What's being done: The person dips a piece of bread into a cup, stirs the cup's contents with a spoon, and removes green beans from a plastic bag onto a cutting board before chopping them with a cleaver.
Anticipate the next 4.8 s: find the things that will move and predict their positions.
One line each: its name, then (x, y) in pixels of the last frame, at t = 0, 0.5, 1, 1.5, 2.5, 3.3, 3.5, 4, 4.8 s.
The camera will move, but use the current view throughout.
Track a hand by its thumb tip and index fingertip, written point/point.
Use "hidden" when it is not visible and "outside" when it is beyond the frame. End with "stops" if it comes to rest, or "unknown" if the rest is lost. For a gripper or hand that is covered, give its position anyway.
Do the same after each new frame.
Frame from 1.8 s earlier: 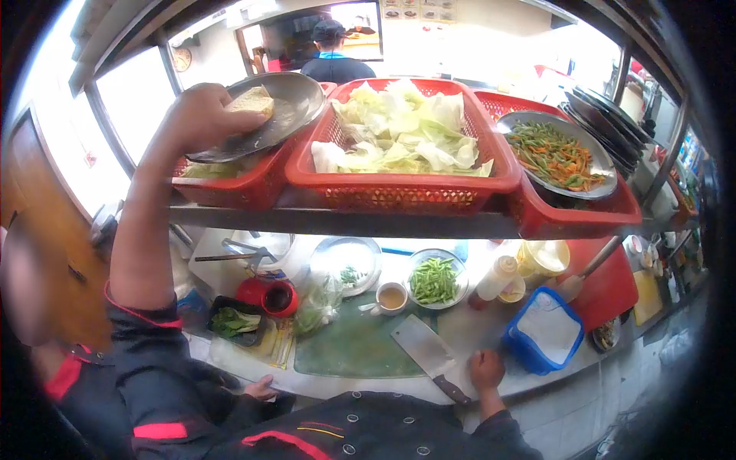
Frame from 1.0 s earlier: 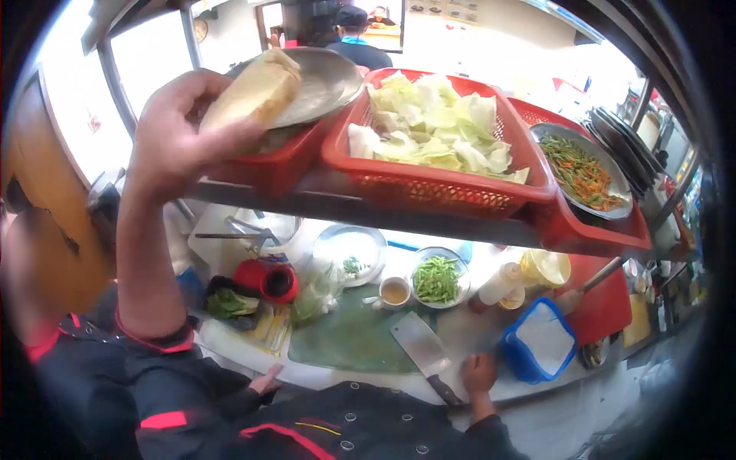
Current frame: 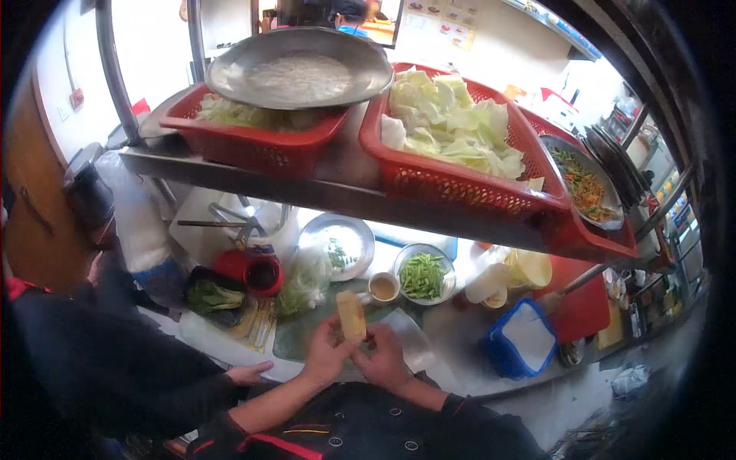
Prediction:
piece of bread: (351, 315) (397, 286) (386, 284) (381, 285) (379, 284) (396, 281) (396, 284) (396, 287) (405, 280)
left hand: (358, 335)/(346, 313) (326, 348)/(320, 332) (321, 359)/(317, 355) stops
right hand: (350, 346)/(361, 324) (412, 300)/(418, 292) (393, 276)/(399, 272) (376, 278)/(389, 274) (375, 281)/(382, 275) (404, 280)/(411, 277) (406, 289)/(412, 284) (403, 293)/(411, 288) (415, 287)/(416, 279)

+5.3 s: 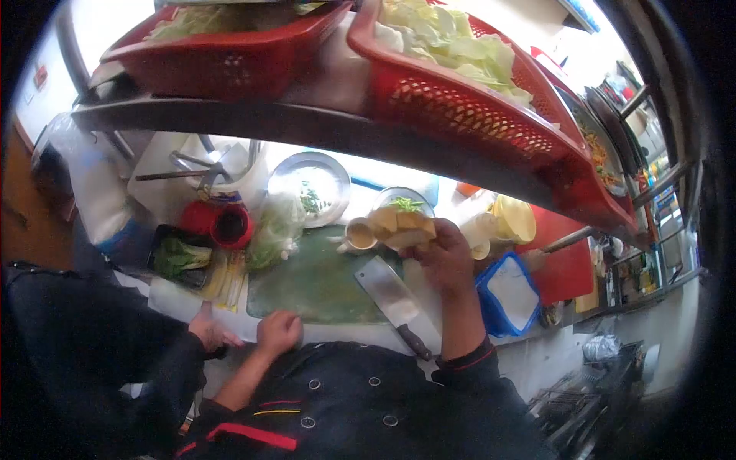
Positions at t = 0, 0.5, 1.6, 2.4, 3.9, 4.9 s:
piece of bread: (400, 228) (425, 415) (423, 288) (384, 268) (383, 220) (361, 232)
right hand: (418, 243)/(420, 223) (450, 406)/(437, 388) (415, 307)/(410, 258) (383, 284)/(385, 244) (394, 227)/(398, 217) (356, 215)/(367, 214)

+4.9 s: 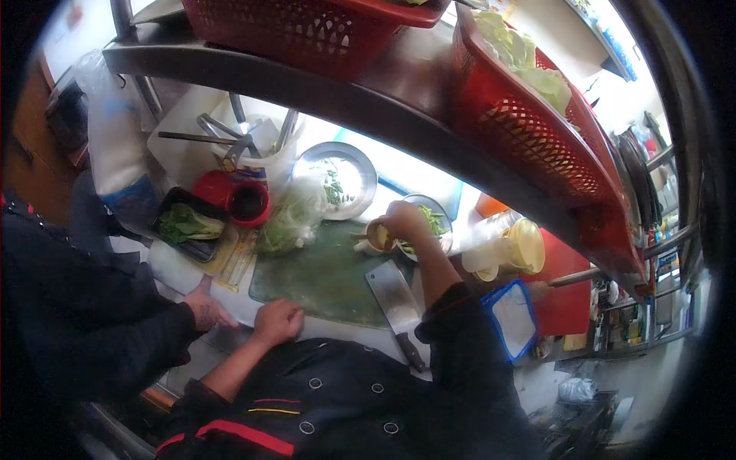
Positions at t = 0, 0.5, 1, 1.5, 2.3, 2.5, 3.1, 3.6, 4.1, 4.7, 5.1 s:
piece of bread: (381, 233) (381, 233) (380, 235) (382, 234) (400, 236) (400, 231) (403, 230) (404, 228) (404, 229) (511, 359) (504, 353)
left hand: (299, 310)/(297, 307) (300, 311)/(297, 307) (298, 311)/(294, 308) (264, 276)/(260, 276) (269, 277)/(259, 266) (269, 276)/(259, 263) (269, 274)/(255, 260) stops
right hand: (379, 216)/(390, 217) (381, 220)/(392, 224) (380, 221)/(390, 224) (382, 221)/(390, 222) (413, 231)/(415, 225) (413, 232)/(413, 226) (410, 239)/(408, 232) (411, 237)/(409, 227) (413, 239)/(413, 226) (526, 345)/(518, 343) (524, 358)/(517, 350)

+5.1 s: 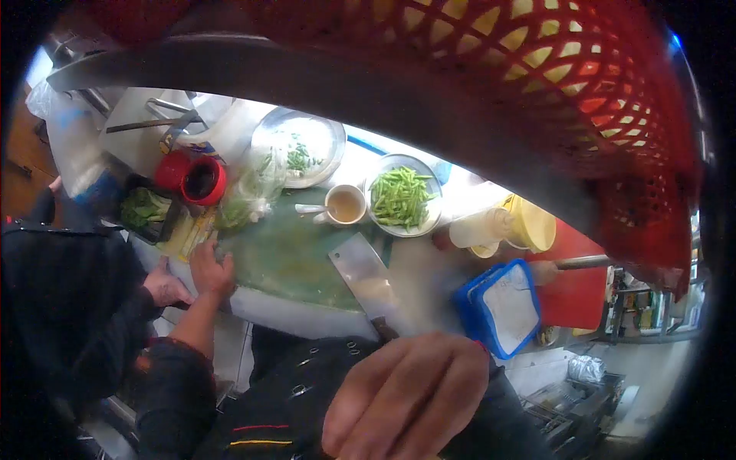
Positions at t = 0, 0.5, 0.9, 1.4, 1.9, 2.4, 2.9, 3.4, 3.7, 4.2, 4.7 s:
piece of bread: (388, 446) (379, 430) (365, 280) (372, 412) outside (432, 302) (423, 291) (429, 286) (431, 284) (434, 281) (440, 284)
white cup with a spoon: (345, 205) (345, 205) (345, 205) (345, 205) (345, 205) (345, 205) (345, 205) (343, 207) (340, 212) (360, 287) outside
left hand: (227, 253)/(213, 238) (228, 252)/(213, 239) (228, 252)/(213, 239) (227, 255)/(213, 242) (229, 254)/(214, 240) (227, 252)/(213, 240) (297, 231)/(286, 222) (332, 208)/(326, 218) (329, 215)/(323, 228) (315, 287)/(310, 290) outside
right hand: outside (432, 418)/(405, 401) (385, 294)/(380, 255) (401, 396)/(394, 369) outside (439, 318)/(452, 292) (436, 301)/(438, 287) (439, 299)/(441, 282) (441, 296)/(442, 280) (444, 295)/(445, 278) (450, 297)/(451, 280)

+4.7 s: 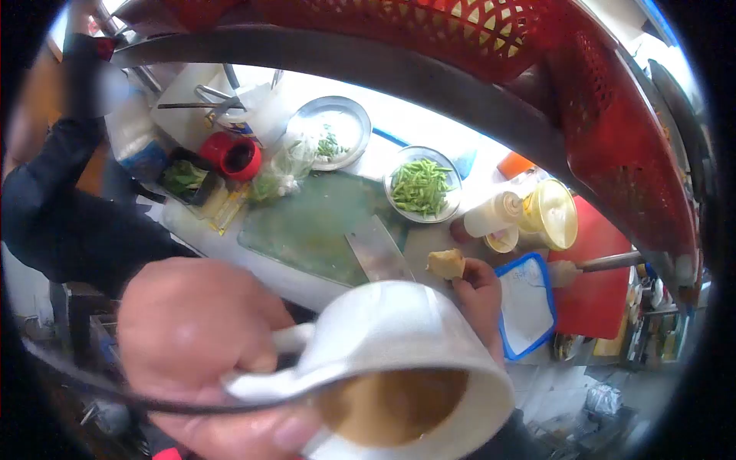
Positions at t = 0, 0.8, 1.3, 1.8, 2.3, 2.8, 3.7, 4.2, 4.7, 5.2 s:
piece of bread: (445, 263) (447, 259) (448, 257) (445, 255) (372, 244) (328, 232) (325, 240) (325, 241) (327, 234) (340, 229)
white cup with a spoon: (400, 370) (419, 387) (416, 376) (336, 245) (330, 235) stops
left hand: (279, 455)/(250, 384) outside/(175, 407) outside/(197, 449) (311, 244)/(304, 242) (313, 236)/(306, 245) (307, 238)/(305, 246) (275, 244)/(271, 246) stops
right hand: (455, 277)/(457, 260) (455, 271)/(458, 255) (457, 268)/(459, 253) (455, 269)/(460, 248) (390, 255)/(390, 238) (340, 234)/(330, 221) (333, 237)/(324, 229) (332, 236)/(324, 230) (339, 229)/(326, 220) (356, 228)/(353, 215)

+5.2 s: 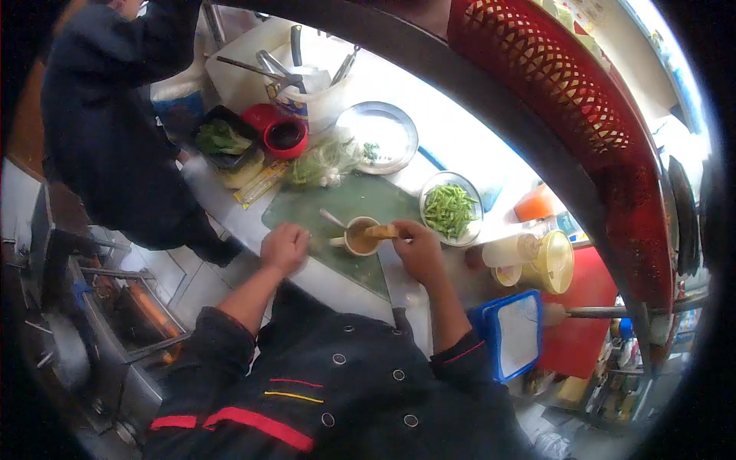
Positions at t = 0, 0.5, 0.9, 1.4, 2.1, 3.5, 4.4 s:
piece of bread: (381, 232) (387, 230) (435, 281) (450, 284) (474, 289) (404, 228) (364, 235)
right hand: (397, 235)/(396, 222) (397, 239)/(395, 226) (436, 284)/(429, 248) (497, 426)/(478, 422) (483, 303)/(469, 259) (415, 237)/(414, 214) (373, 236)/(372, 225)

